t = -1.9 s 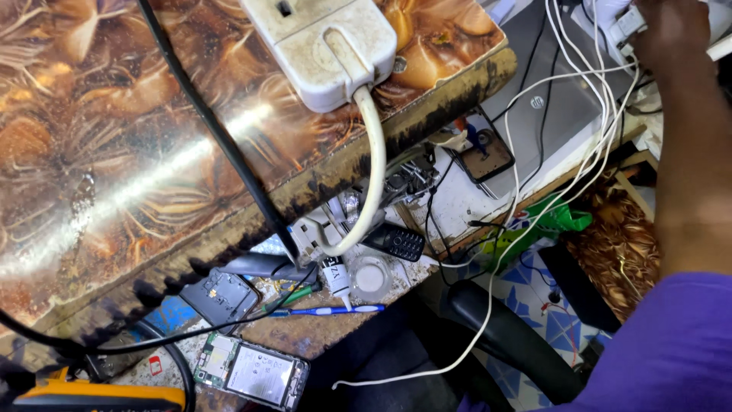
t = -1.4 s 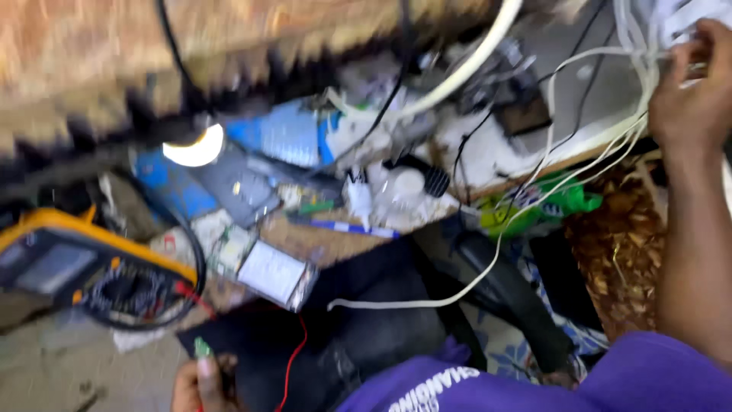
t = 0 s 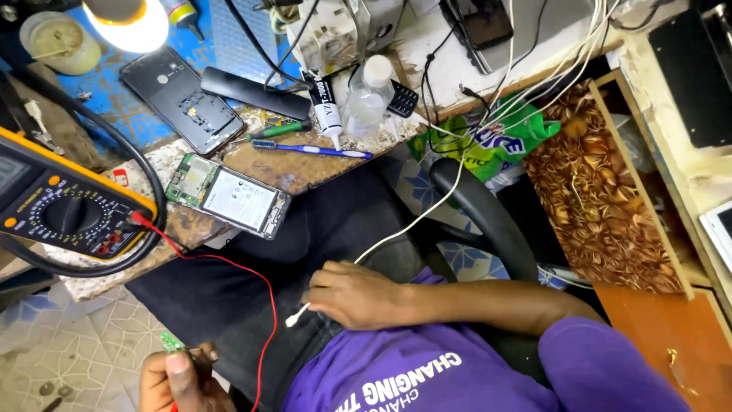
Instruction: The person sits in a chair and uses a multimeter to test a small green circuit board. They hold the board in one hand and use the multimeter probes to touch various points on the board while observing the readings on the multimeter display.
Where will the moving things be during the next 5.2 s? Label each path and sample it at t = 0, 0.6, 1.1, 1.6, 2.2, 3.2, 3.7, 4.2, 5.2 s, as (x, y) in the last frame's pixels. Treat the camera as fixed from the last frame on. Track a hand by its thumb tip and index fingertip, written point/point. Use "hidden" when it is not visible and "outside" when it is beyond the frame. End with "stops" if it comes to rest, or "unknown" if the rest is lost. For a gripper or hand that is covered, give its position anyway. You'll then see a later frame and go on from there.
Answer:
small green circuit board: (173, 342) (182, 318) (165, 334) (173, 330) (187, 320) (192, 298) (211, 292) (245, 284) (269, 283)
red multimeter probe: (175, 407) (179, 390) (172, 401) (176, 397) (188, 389) (195, 374) (210, 369) (238, 357) (262, 355)
white charging cable with thick plug: (538, 109) (503, 108) (491, 106) (503, 110) (509, 99) hidden hidden hidden (305, 292)
thin white charging cable: (395, 235) (386, 225) (386, 225) (386, 225) (386, 225) hidden hidden (272, 265) (272, 265)
left hand: (177, 357)/(190, 363) (187, 331)/(209, 338) (170, 353)/(196, 351) (177, 349)/(201, 352) (190, 331)/(210, 336) (187, 326)/(205, 337) (208, 321)/(220, 333) (239, 311)/(251, 319) (266, 306)/(279, 306)
right hand: (311, 307)/(303, 299) (490, 123)/(477, 120) (475, 118)/(476, 120) (469, 123)/(475, 121) (466, 123)/(473, 114) unknown

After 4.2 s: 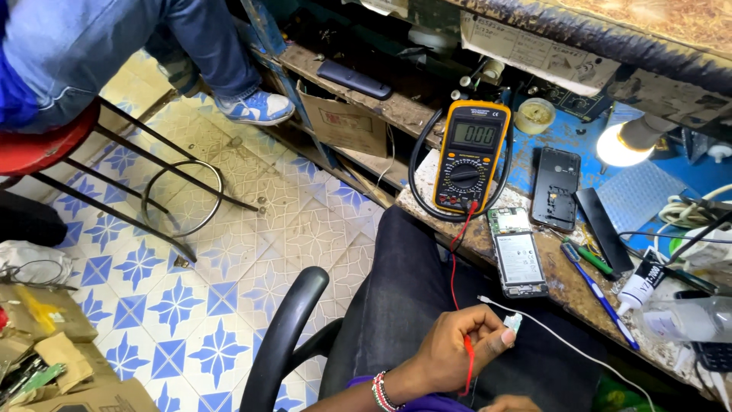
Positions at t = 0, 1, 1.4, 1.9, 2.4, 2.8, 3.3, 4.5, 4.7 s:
small green circuit board: (512, 323) (527, 341) (526, 342) (522, 338) (518, 343) (510, 335) (519, 356) (575, 296) (575, 296)
red multimeter probe: (469, 349) (478, 368) (476, 368) (476, 365) (477, 369) (477, 373) (481, 390) (450, 325) (439, 313)
white charging cable with thick plug: hidden (601, 396) (600, 393) (596, 388) (591, 390) (594, 377) (610, 404) (604, 367) (604, 367)
left hand: (515, 334)/(500, 344) (520, 351)/(519, 362) (519, 353)/(519, 361) (522, 352)/(516, 357) (520, 357)/(515, 365) (508, 349)/(500, 356) (514, 369)/(504, 373) (470, 328)/(472, 306) (454, 317)/(462, 305)

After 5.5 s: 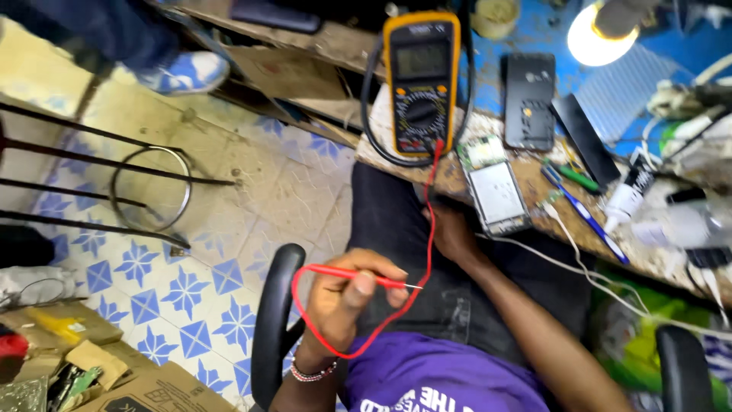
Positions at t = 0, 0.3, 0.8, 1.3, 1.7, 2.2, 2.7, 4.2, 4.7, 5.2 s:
red multimeter probe: (366, 278) (396, 232) (356, 205) (399, 282) (450, 374) (444, 293) (450, 299) (458, 300) (462, 308) (473, 319)
black multimeter probe: hidden hidden hidden (495, 279) (730, 258) (568, 264) (523, 235) (551, 282) (544, 278) (538, 275)
opened smartphone with exposed battery: (493, 187) (493, 187) (493, 187) (493, 187) (493, 187) (493, 187) (500, 213) (457, 227) stops
left hand: (369, 273)/(400, 274) (406, 226)/(426, 230) (357, 198)/(379, 198) (394, 347)/(362, 358) (440, 411)/(445, 410) (469, 296)/(478, 315) (470, 297)/(481, 310) (480, 311)/(490, 300) (499, 327)/(502, 317) (499, 339)/(501, 317)
right hand: (425, 215)/(422, 217) (442, 227)/(432, 228) (446, 239)/(437, 234) (475, 276)/(463, 265) (701, 306)/(701, 269) (542, 282)/(540, 268) (502, 263)/(502, 239) (539, 289)/(539, 264) unknown

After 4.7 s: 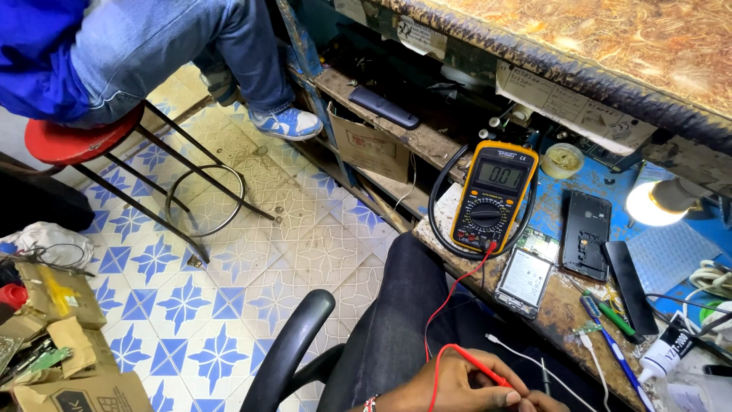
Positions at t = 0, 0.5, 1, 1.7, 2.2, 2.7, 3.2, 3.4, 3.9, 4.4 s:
small green circuit board: (586, 328) (586, 328) (586, 328) (586, 328) (534, 329) (533, 340) (535, 342) (535, 345) (540, 351) (562, 357)
red multimeter probe: (485, 370) (495, 382) (491, 372) (510, 361) (499, 335) (504, 346) (502, 343) (504, 346) (502, 356) (513, 362)
black multimeter probe: (557, 387) (551, 382) outside (578, 365) (561, 344) (555, 353) (556, 352) (558, 356) (559, 367) (557, 381)
white charging cable with thick plug: (604, 387) (604, 387) (604, 387) (604, 387) (537, 345) (533, 355) (534, 356) (533, 358) (548, 390) (553, 401)
left hand: (519, 395)/(522, 390) (518, 406)/(521, 390) (515, 384)/(518, 371) (528, 358)/(532, 344) (514, 339)/(513, 325) (519, 347)/(519, 335) (518, 345)/(518, 335) (521, 348)/(520, 336) (520, 360)/(517, 344) (528, 365)/(530, 352)

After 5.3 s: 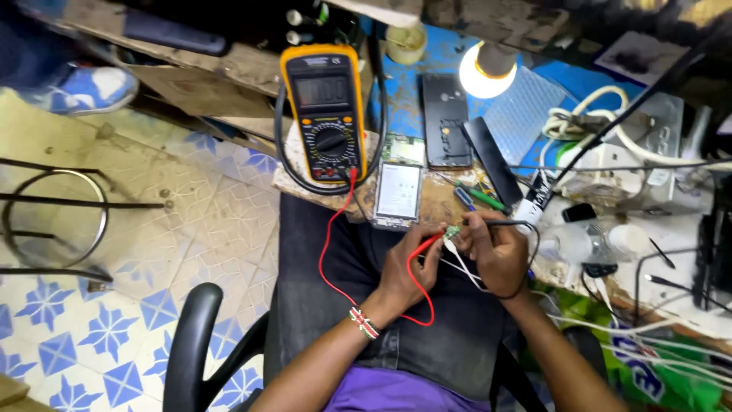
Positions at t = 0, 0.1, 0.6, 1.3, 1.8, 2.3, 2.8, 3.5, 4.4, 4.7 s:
right hand: (475, 217)/(465, 217) (473, 213)/(463, 213) (475, 210)/(471, 207) stops

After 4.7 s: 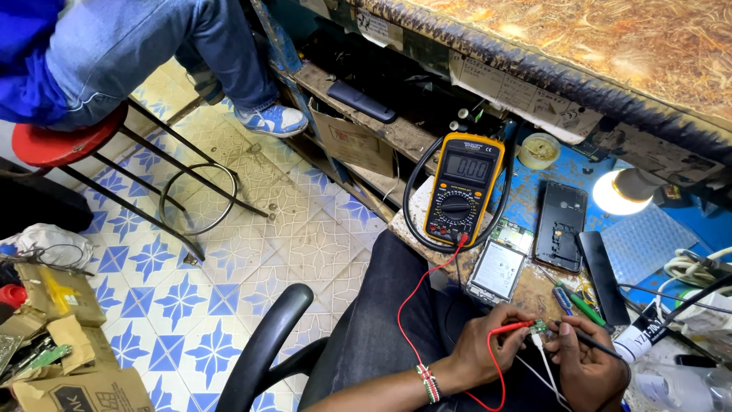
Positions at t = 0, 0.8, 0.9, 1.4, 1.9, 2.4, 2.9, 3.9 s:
right hand: (565, 322)/(566, 317) (561, 324)/(562, 319) (562, 325)/(561, 320) (561, 326)/(561, 320) (560, 326)/(563, 319) (564, 334)/(562, 330) (560, 337)/(558, 333) (556, 333)/(555, 329)

